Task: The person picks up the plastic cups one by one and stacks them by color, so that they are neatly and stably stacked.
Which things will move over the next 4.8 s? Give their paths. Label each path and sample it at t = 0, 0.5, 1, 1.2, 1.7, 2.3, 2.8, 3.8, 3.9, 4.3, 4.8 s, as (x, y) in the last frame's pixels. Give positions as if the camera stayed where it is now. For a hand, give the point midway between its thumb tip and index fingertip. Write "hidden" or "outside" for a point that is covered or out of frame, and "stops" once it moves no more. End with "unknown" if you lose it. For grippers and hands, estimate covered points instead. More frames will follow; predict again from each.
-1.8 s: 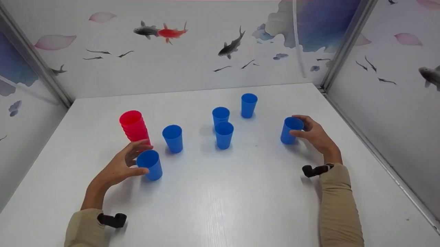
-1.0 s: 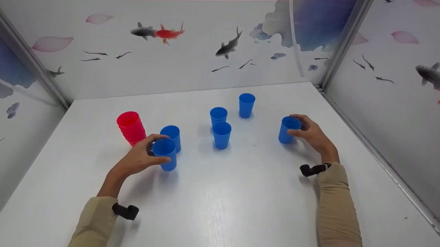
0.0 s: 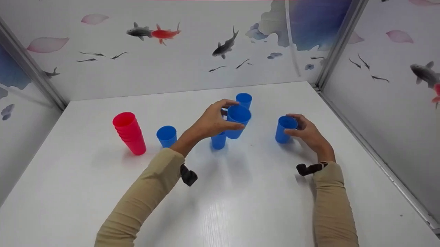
blue plastic cup: (237, 121) (268, 113) (287, 109) (288, 110) (290, 114) (289, 121) stops
left hand: (244, 116) (273, 105) (291, 103) (293, 104) (293, 109) (282, 104) (246, 109) (162, 124) (160, 127) (164, 135) (171, 137)

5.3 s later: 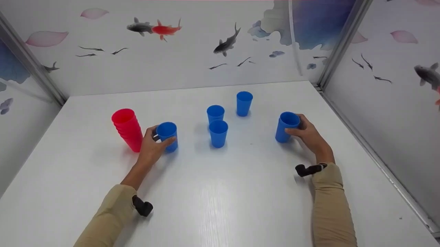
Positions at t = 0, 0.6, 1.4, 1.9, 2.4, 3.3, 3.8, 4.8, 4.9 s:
blue plastic cup: (168, 136) (177, 125) (212, 109) (244, 105) (269, 106) (291, 105) (294, 107) (291, 116) (291, 116)
left hand: (170, 132) (180, 121) (214, 103) (248, 99) (272, 101) (295, 101) (295, 103) (274, 108) (269, 109)

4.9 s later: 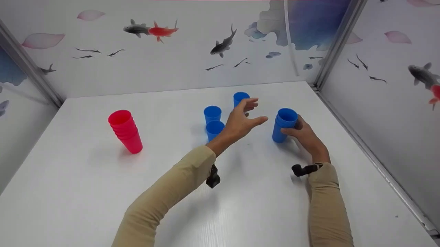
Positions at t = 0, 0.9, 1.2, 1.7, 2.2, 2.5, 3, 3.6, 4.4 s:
blue plastic cup: (214, 130) (214, 130) (214, 130) (215, 134) (215, 134) (217, 131) (229, 122) (255, 111) (289, 99)
left hand: (265, 109) (221, 112) (216, 119) (217, 129) (218, 130) (220, 127) (232, 118) (258, 106) (291, 94)

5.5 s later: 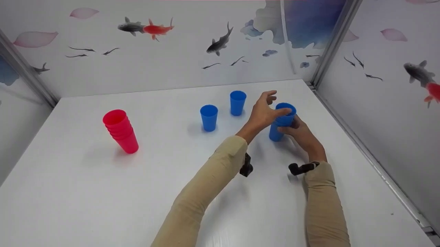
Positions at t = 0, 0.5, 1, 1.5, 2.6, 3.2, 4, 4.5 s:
blue plastic cup: (209, 118) (209, 118) (209, 118) (209, 118) (209, 118) (218, 107) (267, 95) (285, 92)
left hand: (284, 100) (256, 93) (228, 93) (213, 99) (212, 116) (223, 104) (269, 92) (286, 90)

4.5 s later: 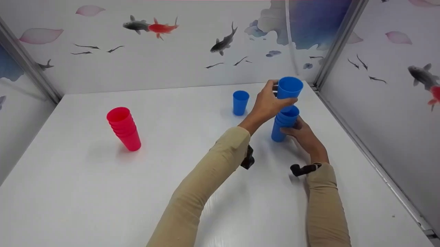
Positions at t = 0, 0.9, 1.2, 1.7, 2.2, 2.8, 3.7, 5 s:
blue plastic cup: (289, 93) (290, 108) stops
blue plastic cup: (241, 103) (241, 103) (241, 103) (241, 103) (241, 103) (241, 103) (241, 100) (284, 86)
left hand: (290, 91) (289, 98) (275, 93) (244, 91) (237, 98) (243, 98) (241, 95) (289, 77)

